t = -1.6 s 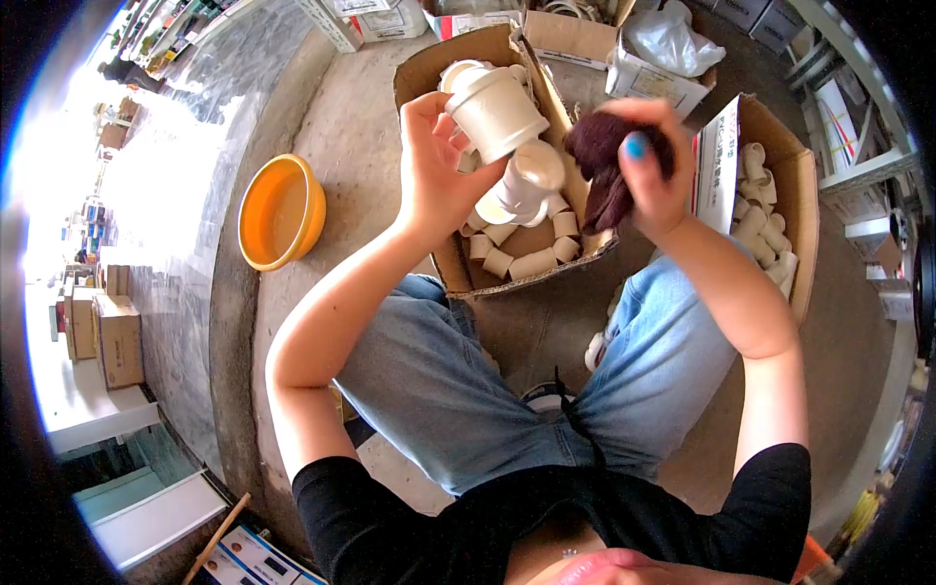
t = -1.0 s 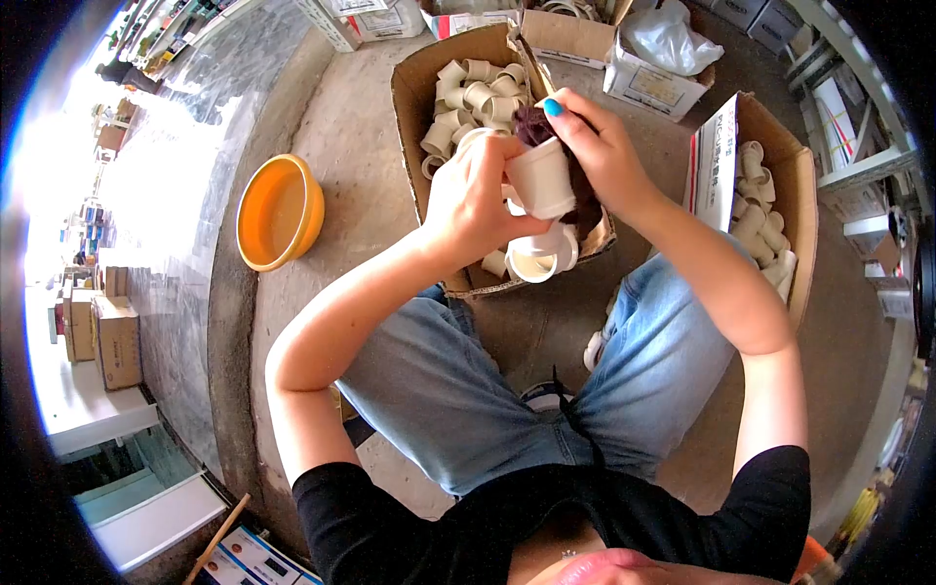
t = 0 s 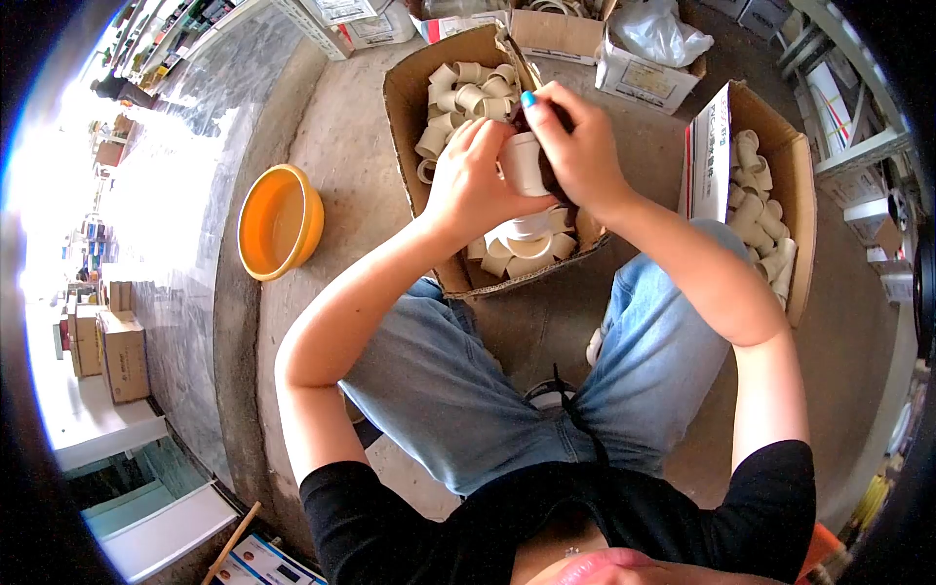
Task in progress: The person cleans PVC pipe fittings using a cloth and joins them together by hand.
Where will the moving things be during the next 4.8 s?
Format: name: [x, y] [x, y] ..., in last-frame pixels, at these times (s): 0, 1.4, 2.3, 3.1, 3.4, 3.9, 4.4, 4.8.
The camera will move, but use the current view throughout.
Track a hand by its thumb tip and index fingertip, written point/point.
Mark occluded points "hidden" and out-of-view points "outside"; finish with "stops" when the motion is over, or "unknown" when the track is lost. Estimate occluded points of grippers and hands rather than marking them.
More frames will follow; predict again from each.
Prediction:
strung bunch of white PVC fittings: [526, 193] [536, 190] [524, 196] [537, 221] [528, 212] [514, 179] [514, 223] [525, 208]
dark maroon cloth: [550, 135] [537, 111] [530, 126] [562, 190] [552, 188] [529, 91] [553, 160] [548, 153]
left hand: [544, 196]/[512, 135] [561, 222]/[511, 138] [535, 187]/[502, 150] [571, 224]/[532, 113] [561, 181]/[510, 126] [499, 107]/[495, 104] [571, 166]/[521, 130] [450, 93]/[516, 100]
right hand: [528, 105]/[531, 112] [558, 99]/[530, 100] [543, 114]/[522, 109] [500, 110]/[524, 123] [534, 88]/[529, 117] [539, 101]/[531, 94] [545, 85]/[537, 110] [562, 76]/[537, 100]

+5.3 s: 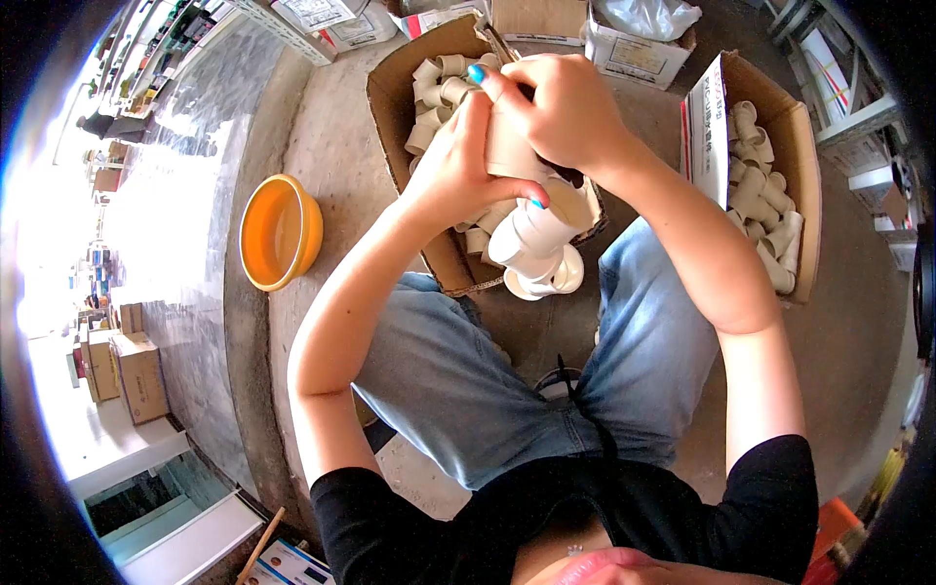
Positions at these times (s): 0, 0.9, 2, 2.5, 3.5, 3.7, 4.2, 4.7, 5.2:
strung bunch of white PVC fittings: [534, 212] [483, 191] [507, 166] [534, 162] [495, 174] [510, 164] [518, 159] [485, 182] [489, 168]
dark maroon cloth: [559, 168] [493, 97] [536, 152] [549, 88] [508, 121] [543, 100] [536, 113] [500, 115] [590, 70]
left hand: [548, 206]/[499, 92] [395, 79]/[464, 56] [466, 84]/[464, 50] [527, 127]/[504, 91] [454, 92]/[488, 96] [445, 83]/[505, 102] [445, 85]/[492, 101] [446, 76]/[488, 75] [398, 101]/[475, 96]
right hand: [483, 77]/[501, 95] [481, 108]/[457, 66] [527, 45]/[516, 68] [549, 6]/[537, 36] [499, 56]/[499, 61] [540, 24]/[513, 59] [521, 29]/[514, 64] [500, 74]/[493, 53] [603, 5]/[566, 13]

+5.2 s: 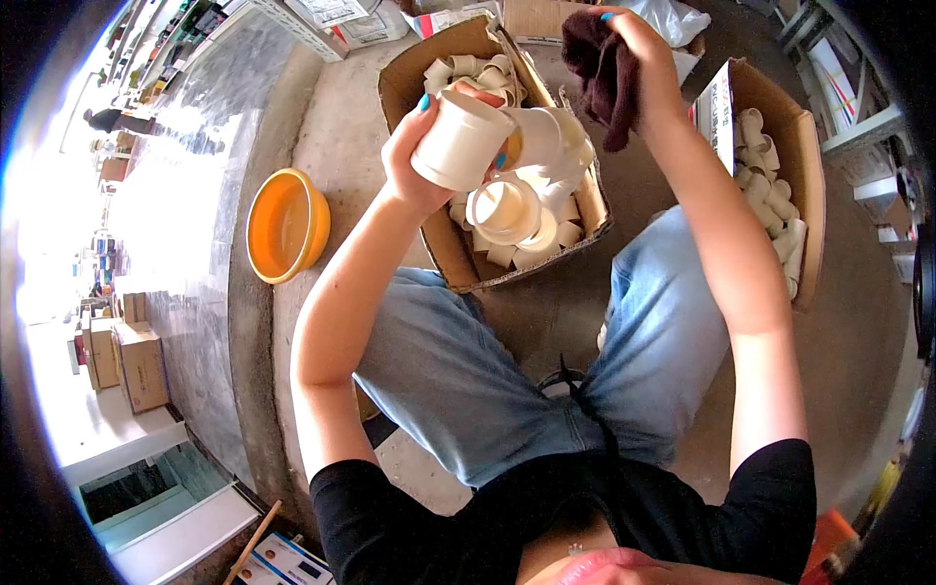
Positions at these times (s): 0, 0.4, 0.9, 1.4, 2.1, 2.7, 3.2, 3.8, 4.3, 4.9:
strung bunch of white PVC fittings: [500, 164] [489, 159] [493, 144] [495, 144] [515, 138] [513, 138] [506, 139] [492, 152] [489, 171] [483, 176]
dark maroon cloth: [600, 73] [620, 163] [581, 130] [589, 133] [610, 122] [615, 119] [610, 130] [601, 99] [552, 141] [521, 144]
left hand: [415, 96]/[488, 95] [383, 100]/[469, 93] [476, 186]/[452, 101] [431, 151]/[421, 83] [507, 176]/[481, 95] [496, 158]/[451, 96] [467, 161]/[446, 83] [420, 147]/[443, 88] [457, 132]/[478, 93] [453, 99]/[481, 115]
right hand: [614, 11]/[578, 18] [561, 158]/[553, 96] [541, 144]/[539, 73] [547, 140]/[552, 68] [566, 129]/[572, 57] [572, 121]/[582, 55] [568, 139]/[569, 66] [606, 86]/[586, 52] [546, 138]/[541, 94] [536, 149]/[511, 123]

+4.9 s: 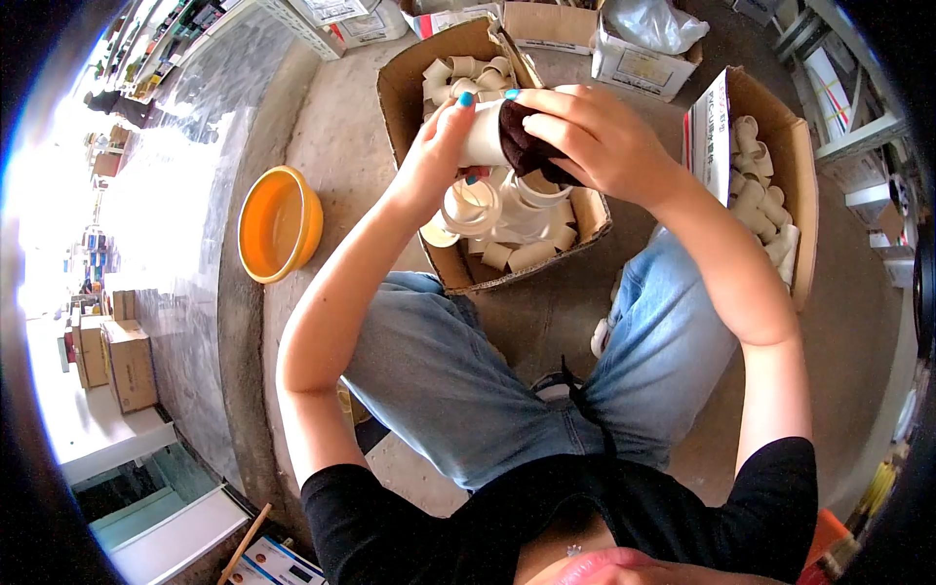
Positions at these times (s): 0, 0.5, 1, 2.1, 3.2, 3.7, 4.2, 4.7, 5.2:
strung bunch of white PVC fittings: [490, 175] [490, 167] [486, 159] [509, 163] [503, 166] [517, 160] [539, 164] [549, 195] [544, 176]
dark maroon cloth: [532, 143] [549, 154] [538, 96] [563, 135] [555, 142] [552, 106] [529, 107] [529, 169] [517, 134]
left hand: [463, 96]/[489, 114] [520, 151]/[475, 105] [465, 98]/[470, 94] [521, 158]/[481, 88] [505, 124]/[490, 120] [524, 129]/[480, 97] [495, 131]/[492, 78] [505, 173]/[532, 144] [490, 143]/[502, 118]
right hand: [546, 150]/[525, 122] [533, 166]/[512, 136] [565, 139]/[544, 68] [556, 103]/[540, 121] [554, 154]/[549, 120] [569, 113]/[555, 60] [544, 148]/[539, 88] [550, 195]/[538, 150] [550, 169]/[538, 116]

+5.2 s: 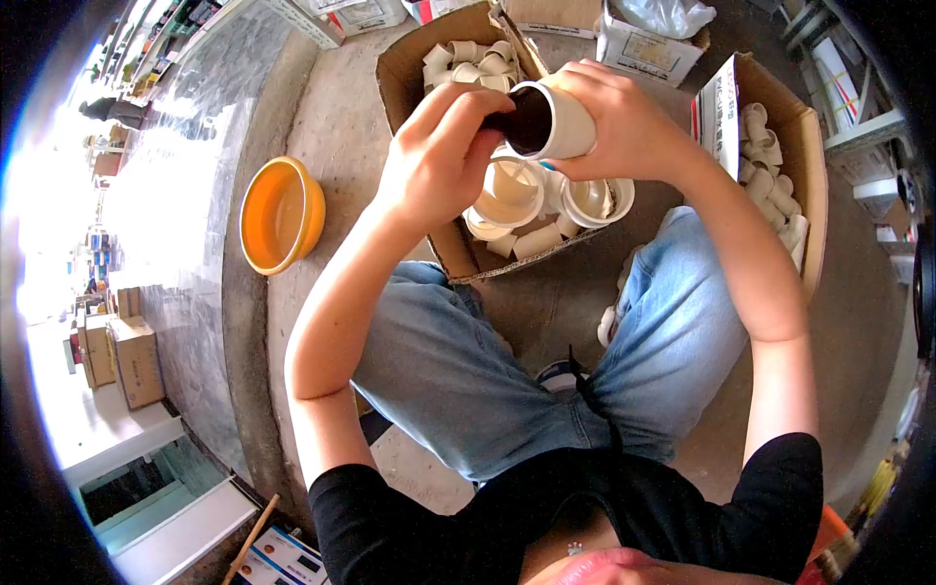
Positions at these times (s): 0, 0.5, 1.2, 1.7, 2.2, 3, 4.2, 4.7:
strung bunch of white PVC fittings: [550, 164] [573, 147] [566, 172] [561, 186] [555, 158] [546, 148] stops
dark maroon cloth: [521, 120] [507, 107] [520, 137] [509, 149] [506, 167] [476, 146] stops
left hand: [493, 129]/[505, 103] [447, 104]/[467, 96] [492, 169]/[529, 123] [495, 166]/[522, 113] [503, 151]/[515, 127] [474, 136]/[480, 104] [470, 145]/[470, 110] [467, 140]/[471, 109]
right hand: [556, 156]/[543, 101] [576, 131]/[565, 64] [572, 169]/[555, 110] [578, 185]/[551, 166] [558, 146]/[549, 110] [550, 158]/[537, 97] [563, 161]/[538, 99] [556, 165]/[526, 91]

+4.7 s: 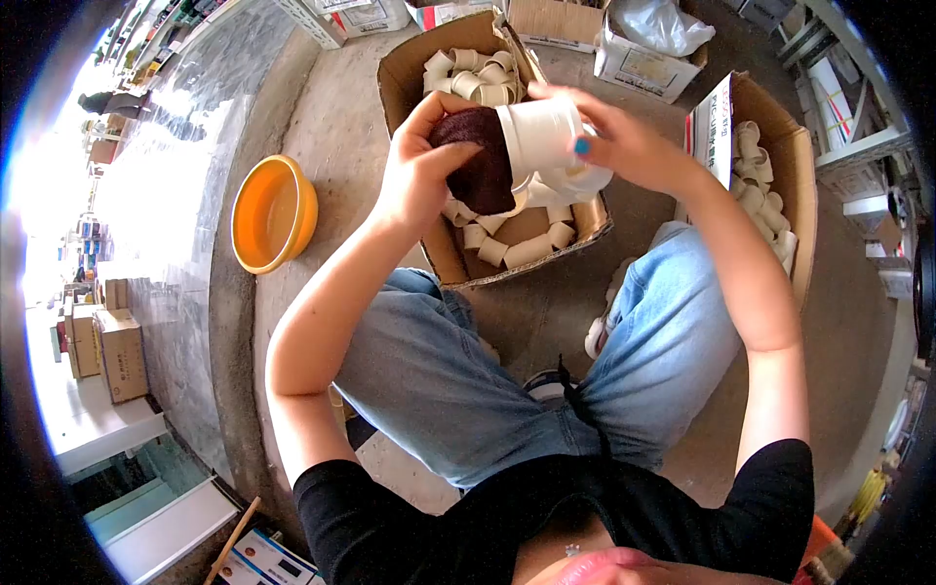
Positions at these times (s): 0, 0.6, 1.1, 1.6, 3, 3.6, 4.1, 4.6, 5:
strung bunch of white PVC fittings: [547, 152] [587, 112] [582, 117] [540, 158] [526, 132] [557, 193] [590, 196] [567, 197] [545, 192]
dark maroon cloth: [477, 158] [469, 112] [447, 128] [492, 216] [437, 185] [533, 89] [549, 129] [534, 116] [527, 126]
left hand: [472, 146]/[477, 116] [444, 133]/[448, 100] [394, 116]/[404, 83] [532, 167]/[507, 103] [437, 105]/[414, 103] [518, 146]/[521, 91] [550, 173]/[570, 141] [523, 162]/[542, 92] [505, 141]/[518, 97]
right hand: [558, 175]/[532, 101] [618, 104]/[613, 45] [638, 128]/[603, 46] [555, 156]/[537, 85] [561, 137]/[552, 79] [552, 106]/[539, 125] [575, 104]/[544, 107] [549, 131]/[538, 147] [535, 175]/[534, 122]

